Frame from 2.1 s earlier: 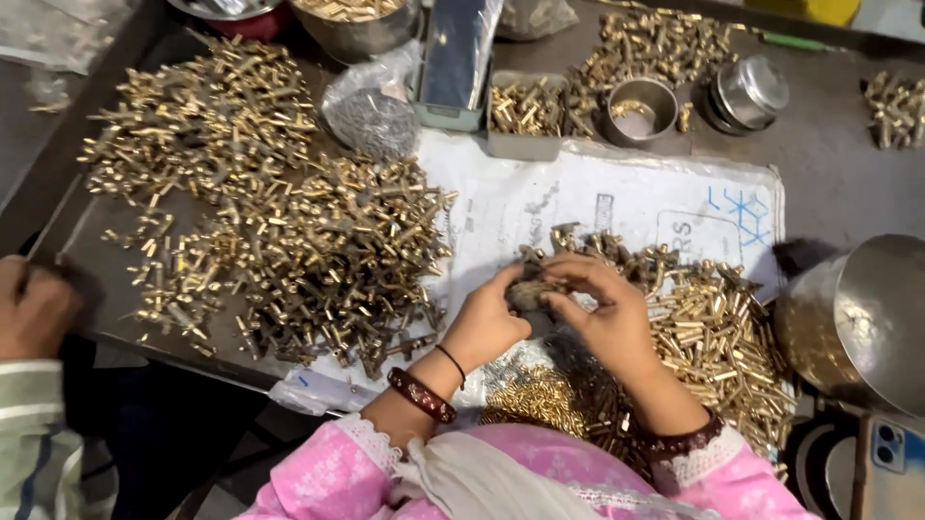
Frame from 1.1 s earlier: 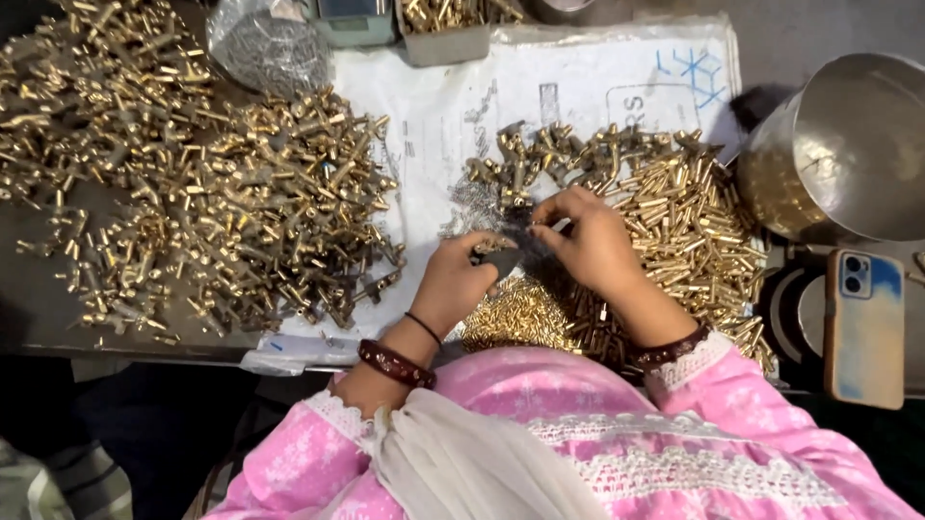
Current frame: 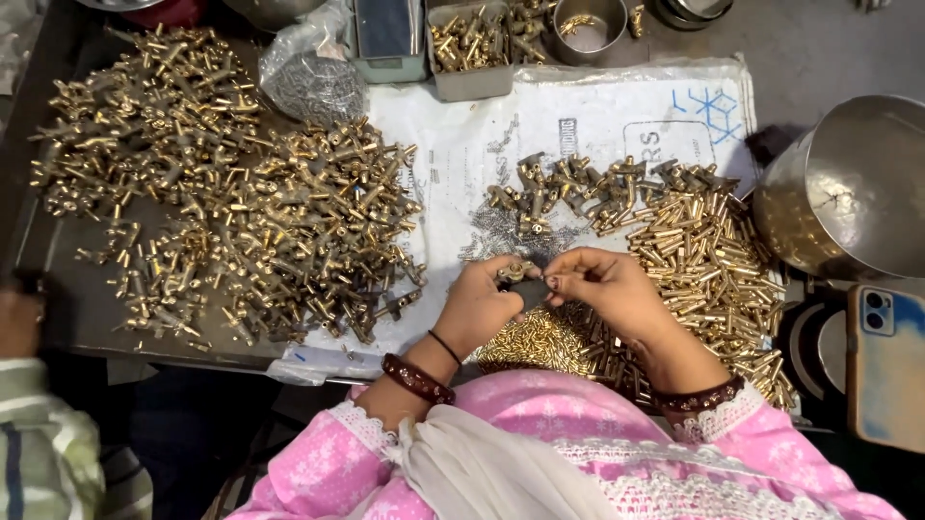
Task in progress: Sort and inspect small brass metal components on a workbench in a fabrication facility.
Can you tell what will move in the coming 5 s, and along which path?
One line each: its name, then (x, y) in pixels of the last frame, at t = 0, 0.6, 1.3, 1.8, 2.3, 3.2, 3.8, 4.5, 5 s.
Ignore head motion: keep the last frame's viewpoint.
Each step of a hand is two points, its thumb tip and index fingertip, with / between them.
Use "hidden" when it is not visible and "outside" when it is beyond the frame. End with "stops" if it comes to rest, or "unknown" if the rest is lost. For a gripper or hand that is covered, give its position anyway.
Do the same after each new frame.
handful of brass fittings: (513, 272) (506, 267) (520, 274) (509, 272) (532, 282) (488, 287) (497, 289) (501, 299) (504, 304)
left hand: (522, 295)/(537, 270) (519, 287)/(535, 267) (531, 301)/(550, 281) (515, 293)/(534, 270) (532, 306)/(554, 288) (478, 254)/(503, 268) (487, 252)/(511, 281) (504, 261)/(523, 273) (509, 275)/(523, 286)
right hand: (558, 282)/(549, 276) (562, 269)/(558, 254) (564, 260)/(561, 257) (631, 221)/(636, 210) (560, 264)/(552, 251) (537, 310)/(524, 302) (528, 303)/(525, 287) (521, 287)/(521, 273) (546, 226)/(546, 213)

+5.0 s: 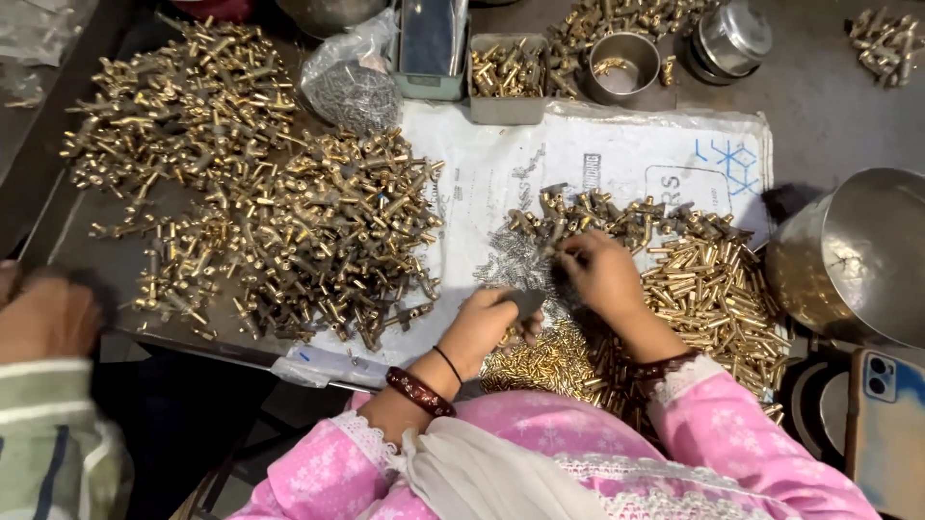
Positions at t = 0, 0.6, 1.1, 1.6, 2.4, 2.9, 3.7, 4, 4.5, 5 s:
handful of brass fittings: (516, 329) (479, 288) (514, 285) (530, 307) (521, 280) (525, 294) (516, 314) (500, 303) stops
left hand: (525, 302)/(536, 314) (493, 288)/(506, 274) (530, 305)/(535, 287) (539, 326)/(544, 306) (535, 303)/(541, 284) (527, 314)/(539, 298) (526, 284)/(543, 304) (502, 276)/(520, 290) (493, 272)/(516, 294) (496, 277)/(514, 285)
right hand: (564, 259)/(565, 246) (537, 303)/(540, 297) (541, 290)/(538, 273) (552, 299)/(551, 287) (621, 261)/(626, 249) (571, 281)/(570, 268) (547, 299)/(537, 273) (543, 298)/(538, 286) (546, 297)/(545, 276) (522, 290)/(521, 278)

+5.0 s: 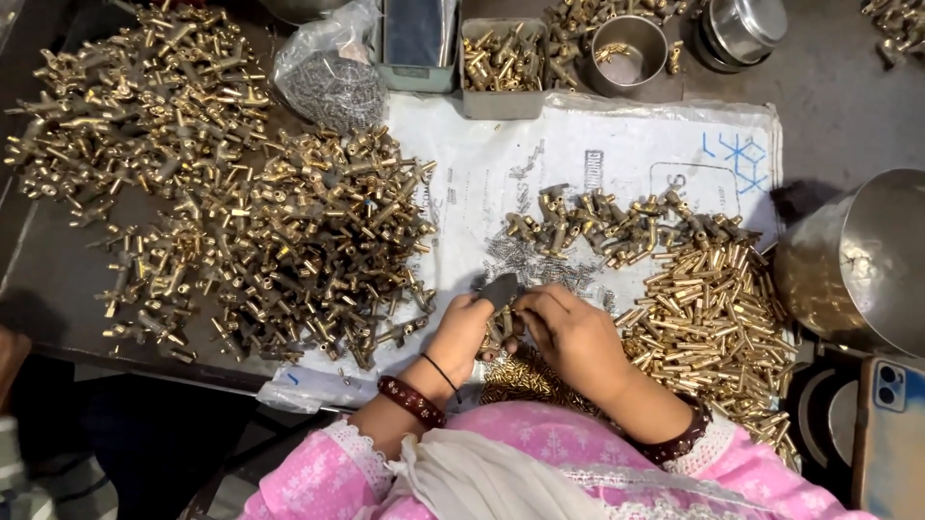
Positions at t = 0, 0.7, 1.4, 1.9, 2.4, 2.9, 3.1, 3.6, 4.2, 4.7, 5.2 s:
handful of brass fittings: (503, 326) (506, 336) (504, 328) (513, 330) (513, 326) (509, 325) (510, 325) (507, 337) (296, 212) hidden hidden
left hand: (497, 297)/(515, 305) (500, 308)/(517, 312) (499, 301)/(519, 305) (507, 306)/(525, 305) (504, 308)/(521, 302) (503, 301)/(523, 312) (500, 303)/(521, 306) (505, 308)/(525, 311) (317, 222)/(288, 196) (366, 233)/(324, 169) (531, 332)/(550, 312)
right hand: (526, 317)/(525, 304) (524, 328)/(525, 316) (518, 329)/(526, 307) (527, 323)/(537, 306) (539, 314)/(534, 306) (550, 308)/(545, 298) (535, 319)/(530, 302) (526, 329)/(536, 319) (631, 219)/(650, 187) (617, 265)/(626, 241) (620, 264)/(622, 243)

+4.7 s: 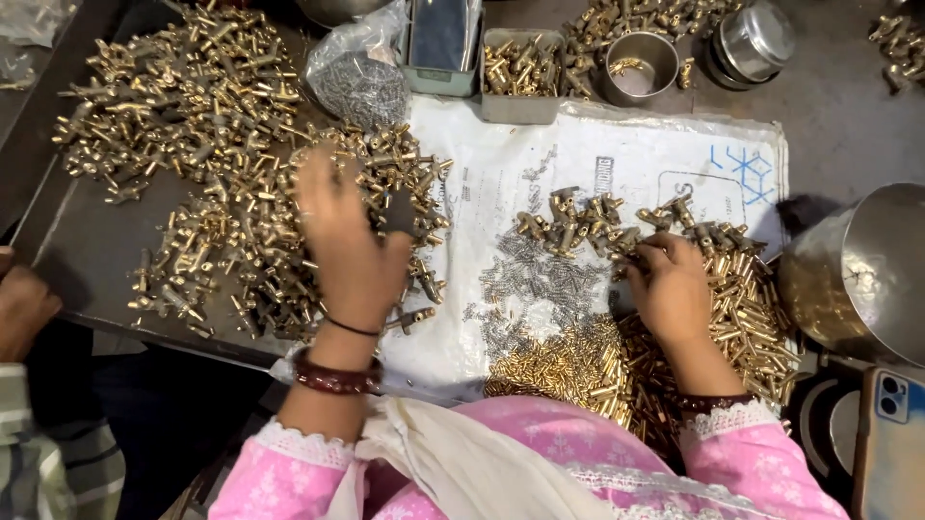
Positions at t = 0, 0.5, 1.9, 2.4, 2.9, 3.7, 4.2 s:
handful of brass fittings: (636, 260) (633, 261) (527, 321) (524, 320) (536, 325) (523, 313) (546, 327)
left hand: (390, 226)/(356, 160) (545, 333)/(565, 314) (532, 346)/(549, 325) (528, 338)/(544, 325) (531, 348)/(551, 325) (527, 337)/(552, 317) (542, 351)/(566, 337)
right hand: (631, 274)/(641, 251) (634, 273)/(637, 252) (570, 327)/(572, 300) (599, 308)/(593, 281) (568, 324)/(560, 309) (620, 259)/(617, 250) (571, 310)/(568, 306)

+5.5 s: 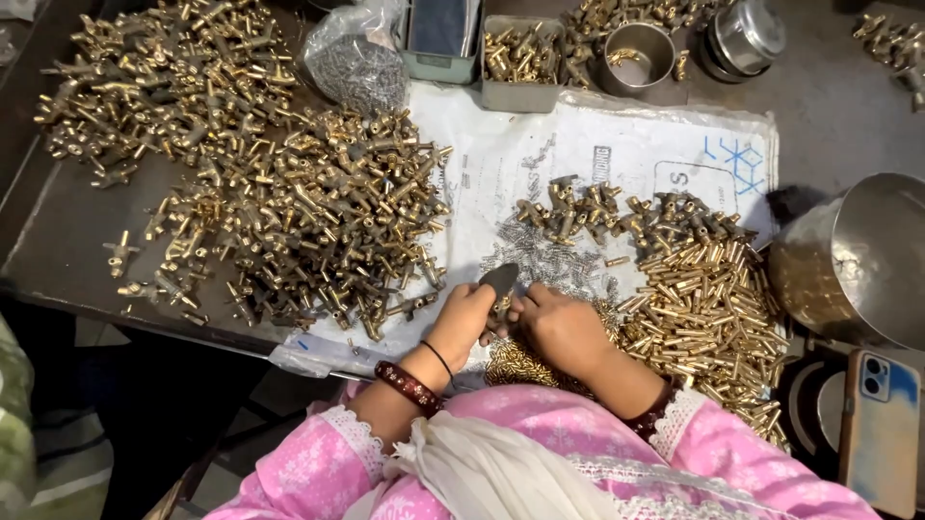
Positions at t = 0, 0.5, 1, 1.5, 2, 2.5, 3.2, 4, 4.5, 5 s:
handful of brass fittings: (502, 313) (507, 312) (510, 314) (508, 328) (506, 311) (512, 310) (518, 312) (519, 318) (514, 314) (492, 276)
left hand: (498, 286)/(513, 305) (497, 290)/(522, 310) (506, 291)/(526, 307) (518, 293)/(515, 323) (511, 320)/(531, 309) (515, 323)/(531, 307) (519, 330)/(538, 319) (525, 334)/(543, 321) (518, 328)/(539, 308) (494, 299)/(514, 272)
right hand: (527, 321)/(524, 310) (544, 306)/(537, 291) (531, 315)/(532, 299) (624, 242)/(622, 228) (641, 255)/(644, 244) (640, 270)/(647, 250) (586, 282)/(591, 270) (623, 267)/(622, 254) (611, 273)/(614, 263) (544, 318)/(536, 303)

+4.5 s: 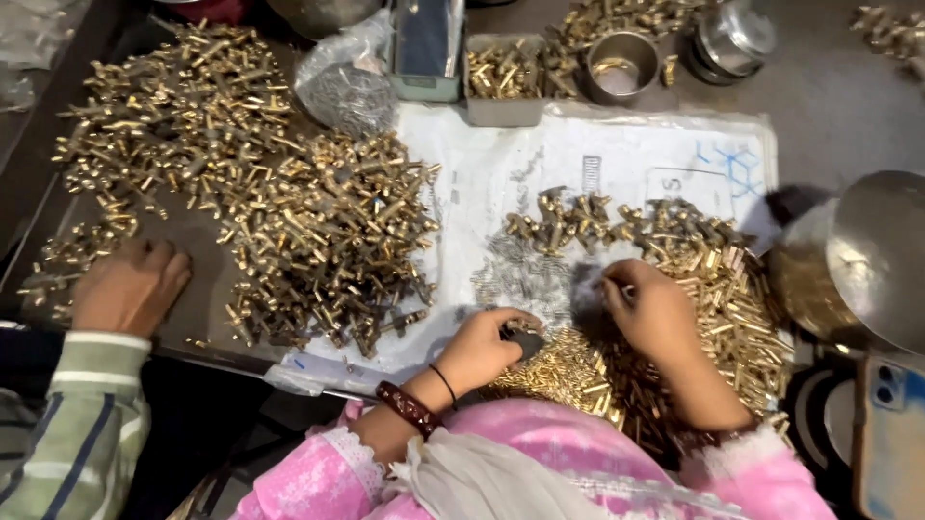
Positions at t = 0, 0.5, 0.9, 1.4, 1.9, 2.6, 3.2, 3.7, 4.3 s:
handful of brass fittings: (515, 328) (490, 291) (485, 296) (509, 315) (499, 351) (469, 326) (478, 341) (488, 339) (501, 354)
left hand: (520, 342)/(540, 321) (493, 315)/(512, 286) (488, 317)/(504, 291) (511, 337)/(527, 312) (510, 325)/(528, 329) (459, 299)/(483, 309) (469, 310)/(497, 332) (483, 318)/(507, 321) (503, 327)/(507, 350)
right hand: (609, 282)/(612, 271) (543, 332)/(534, 317) (530, 323)/(529, 309) (542, 301)/(531, 283) (529, 318)/(516, 297) (515, 321)/(517, 308) (527, 307)/(527, 295) (510, 328)/(509, 313) (625, 223)/(626, 207)

